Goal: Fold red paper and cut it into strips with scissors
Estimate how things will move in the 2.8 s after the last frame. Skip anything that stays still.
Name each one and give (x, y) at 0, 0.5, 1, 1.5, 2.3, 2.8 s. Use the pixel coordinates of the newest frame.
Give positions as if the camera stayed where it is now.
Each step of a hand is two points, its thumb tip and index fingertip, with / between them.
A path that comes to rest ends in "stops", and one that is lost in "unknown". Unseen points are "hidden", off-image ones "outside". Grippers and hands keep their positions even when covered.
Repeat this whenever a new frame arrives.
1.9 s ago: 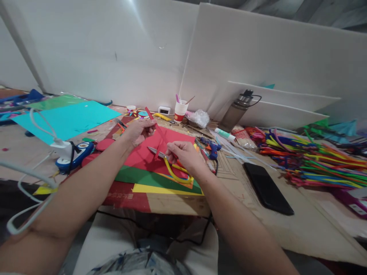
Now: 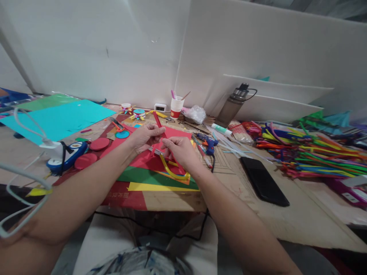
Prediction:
red paper strip: (165, 139) (167, 145) (170, 150) (169, 151) (174, 160) (178, 156)
left hand: (167, 128)/(158, 133) (169, 130)/(159, 135) (168, 129)/(159, 133) (164, 123)/(154, 129) (161, 121)/(153, 126) (170, 132)/(165, 137)

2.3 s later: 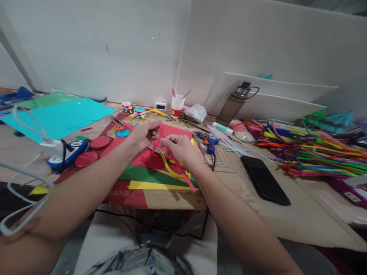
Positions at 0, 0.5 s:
left hand: (161, 119)/(154, 124) (171, 131)/(166, 135)
right hand: (161, 139)/(161, 149) (166, 135)/(165, 143)

